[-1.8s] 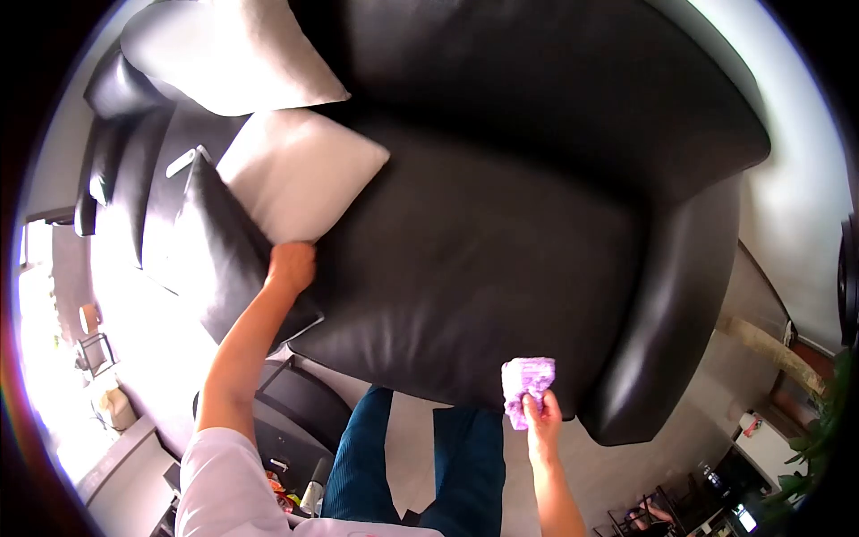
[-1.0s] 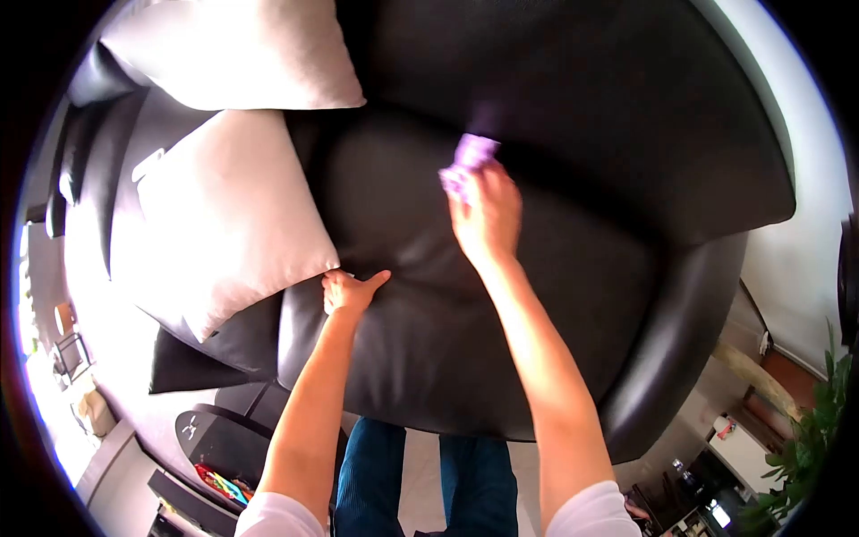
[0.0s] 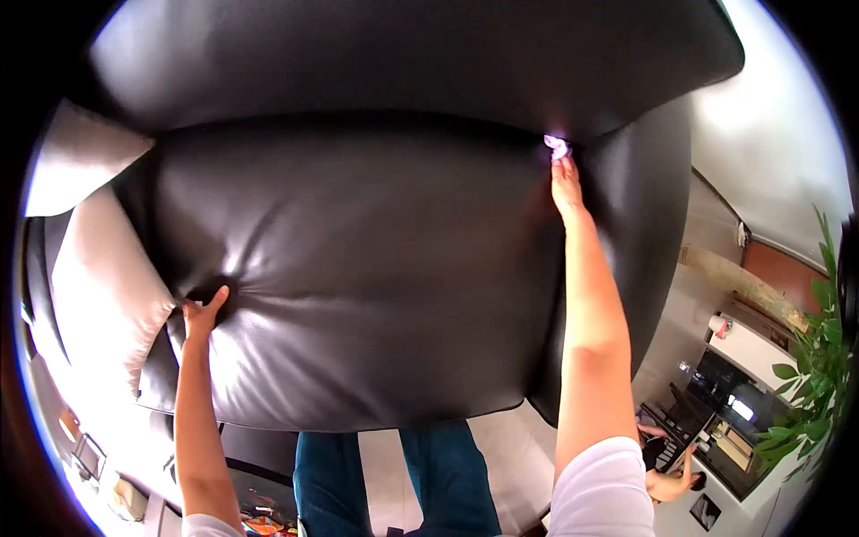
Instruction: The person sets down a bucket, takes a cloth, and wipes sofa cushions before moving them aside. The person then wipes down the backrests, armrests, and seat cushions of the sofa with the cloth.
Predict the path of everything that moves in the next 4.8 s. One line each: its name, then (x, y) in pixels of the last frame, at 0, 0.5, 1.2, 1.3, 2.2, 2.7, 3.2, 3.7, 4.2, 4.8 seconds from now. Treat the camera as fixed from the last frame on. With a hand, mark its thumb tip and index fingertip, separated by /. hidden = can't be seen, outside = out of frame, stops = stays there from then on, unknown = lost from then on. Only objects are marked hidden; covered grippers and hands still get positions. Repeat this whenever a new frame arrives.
purple cloth: (556, 146) (536, 328) (498, 324) (511, 281) (425, 405) (459, 136) (384, 361) (336, 293) (358, 144) (292, 315)
left hand: (225, 291)/(197, 283) (214, 277)/(200, 279) (208, 273)/(189, 275) (209, 279)/(189, 282) (216, 289)/(187, 291) (226, 290)/(191, 289) (244, 293)/(204, 299) (259, 296)/(211, 303) (269, 294)/(225, 308) (343, 479)/(329, 483)
right hand: (556, 160)/(559, 155) (524, 352)/(534, 338) (477, 343)/(496, 314) (488, 306)/(506, 274) (435, 420)/(420, 400) (446, 166)/(453, 135) (400, 372)/(380, 352) (347, 327)/(331, 297) (354, 189)/(356, 152) (312, 327)/(300, 310)

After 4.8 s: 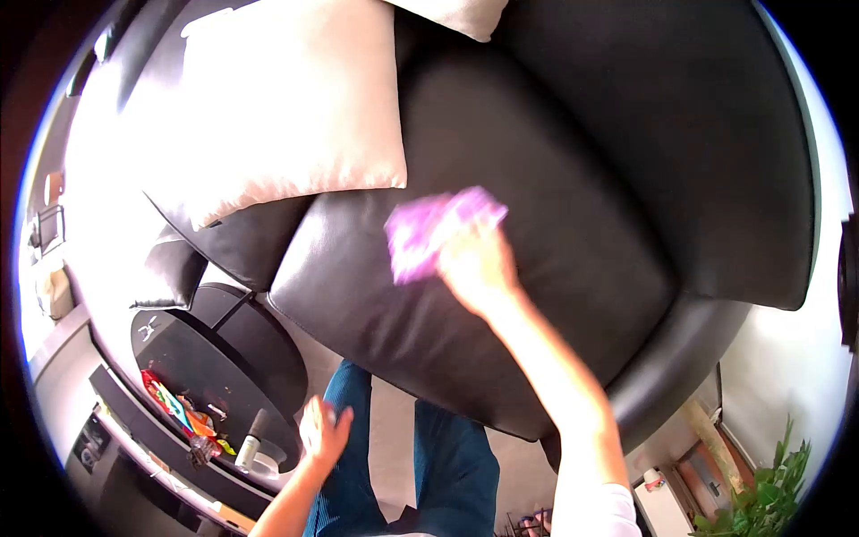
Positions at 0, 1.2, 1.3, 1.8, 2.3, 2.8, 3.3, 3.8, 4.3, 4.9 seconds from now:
purple cloth: (436, 228) (419, 150) (331, 231) (352, 338) (317, 293) (537, 128) (621, 356) (384, 196) (604, 356) (361, 274)
left hand: (347, 408)/(330, 404) (335, 435)/(325, 430) (335, 434)/(325, 430) (345, 438)/(336, 434) (344, 438)/(335, 435) (350, 434)/(341, 431) (335, 421)/(327, 416) (342, 428)/(334, 424) (340, 423)/(332, 417) (334, 420)/(327, 414)
right hand: (449, 251)/(447, 229) (371, 191)/(376, 156) (329, 253)/(330, 219) (367, 362)/(347, 339) (332, 321)/(315, 293) (525, 155)/(544, 131) (609, 354)/(622, 354) (386, 221)/(396, 189) (582, 361)/(603, 358) (358, 307)/(364, 277)

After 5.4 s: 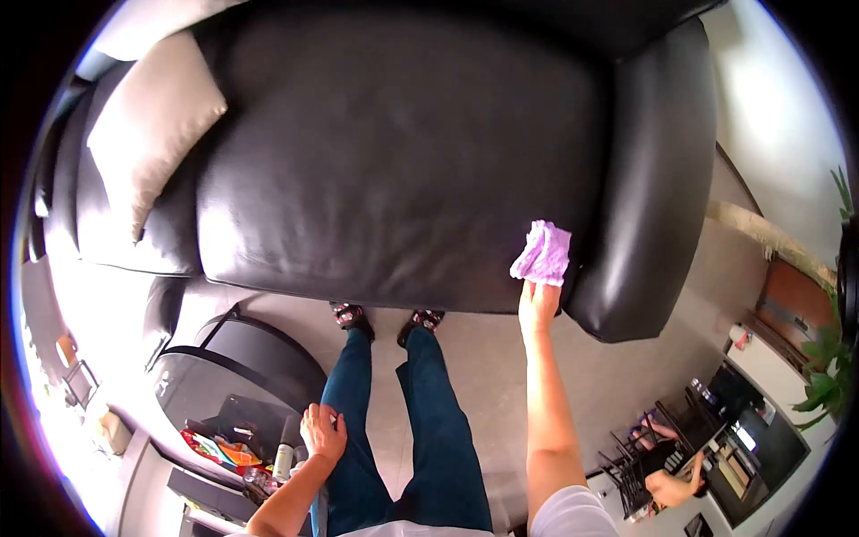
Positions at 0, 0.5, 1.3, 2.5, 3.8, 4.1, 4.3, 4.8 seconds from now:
purple cloth: (542, 254) (523, 254) (481, 210) (419, 293) (418, 402) (408, 418) (410, 418) (398, 299)
left hand: (339, 417)/(332, 415) (340, 418)/(333, 415) (350, 423)/(344, 423) (378, 437)/(372, 438) (456, 434)/(455, 412) (461, 464)/(452, 444) (457, 464)/(441, 448) (482, 441)/(472, 433)
right hand: (528, 271)/(537, 257) (542, 275)/(555, 262) (572, 211)/(570, 186) (416, 317)/(422, 295) (438, 379)/(407, 376) (400, 425)/(383, 396) (421, 401)/(389, 392) (397, 289)/(390, 294)

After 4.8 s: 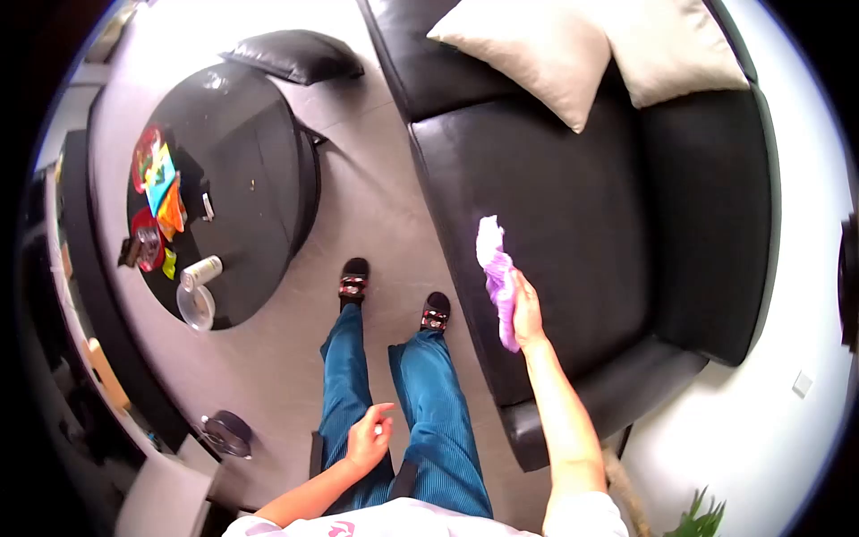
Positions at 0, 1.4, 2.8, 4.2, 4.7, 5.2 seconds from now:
purple cloth: (498, 278) (528, 373) (462, 149) (513, 360) (471, 150) (529, 360)
left hand: (390, 420)/(391, 407) (425, 379)/(423, 374) (421, 366)/(420, 361) (428, 392)/(426, 387) (432, 379)/(430, 376) (436, 378)/(434, 375)
right hand: (511, 274)/(493, 268) (511, 369)/(508, 369) (458, 181)/(452, 158) (513, 366)/(504, 345) (473, 186)/(459, 159) (536, 385)/(526, 367)

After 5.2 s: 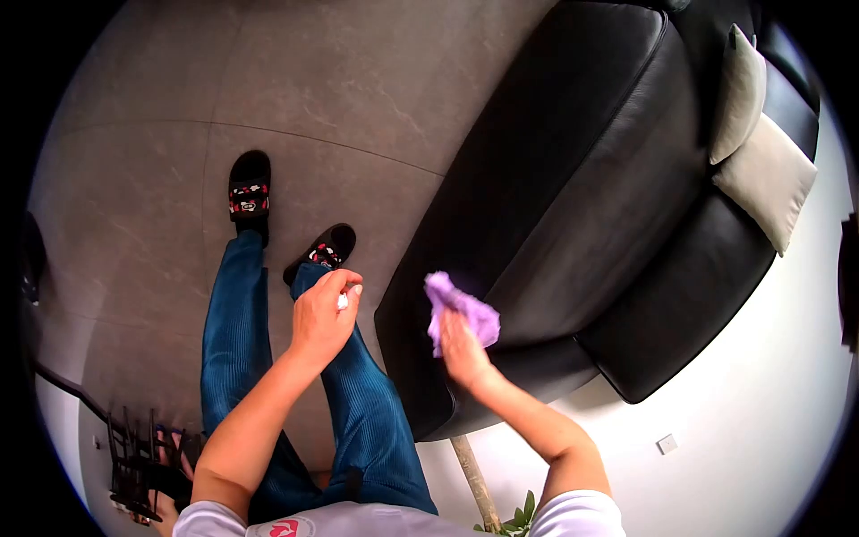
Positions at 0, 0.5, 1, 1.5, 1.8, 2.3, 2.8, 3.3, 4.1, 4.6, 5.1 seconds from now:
purple cloth: (460, 313) (532, 156) (439, 278) (695, 359) (816, 303) (802, 225) (797, 209) (762, 164) (767, 139) (728, 134) (751, 176)
white cushion with black tag: (769, 180) (769, 180) (769, 180) (769, 180) (769, 180) (769, 180) (769, 180) (769, 180) (760, 146) (763, 142) (767, 216)
left hand: (358, 290)/(355, 282) (349, 283)/(347, 275) (280, 321)/(279, 317) (158, 232)/(159, 224) outside unknown
right hand: (449, 344)/(446, 317) (510, 182)/(515, 157) (436, 291)/(444, 291) (699, 375)/(708, 383) (798, 306)/(828, 261) (805, 199)/(811, 187) (797, 170)/(799, 190) (775, 118)/(767, 142) (777, 109)/(745, 122) (732, 96)/(717, 129) (763, 135)/(741, 163)

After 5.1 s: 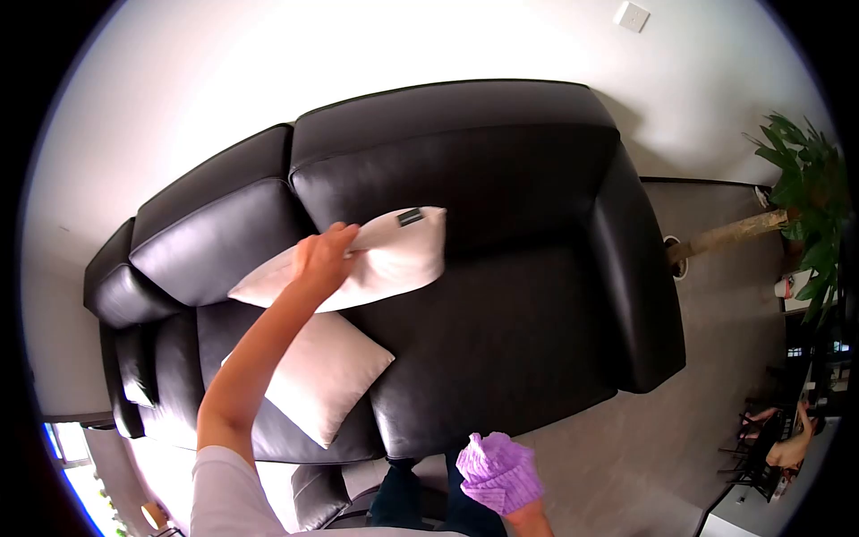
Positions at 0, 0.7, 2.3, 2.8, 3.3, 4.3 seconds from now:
purple cloth: (499, 471) (517, 485) (513, 486) (532, 478) (523, 465) (425, 486)
white square cushion: (322, 373) (314, 371) (454, 320) (508, 299) stops
white cushion with black tag: (360, 260) (502, 222) stops
left hand: (360, 252)/(356, 238) (381, 367)/(376, 364) (524, 298)/(517, 317) (479, 385)/(480, 386) (393, 521)/(403, 527) (312, 533)/outside
right hand: (471, 478)/(480, 451) (495, 492)/(502, 460) (487, 496)/(498, 462) (510, 488)/(514, 454) (509, 486)/(496, 459) (421, 495)/(392, 480)

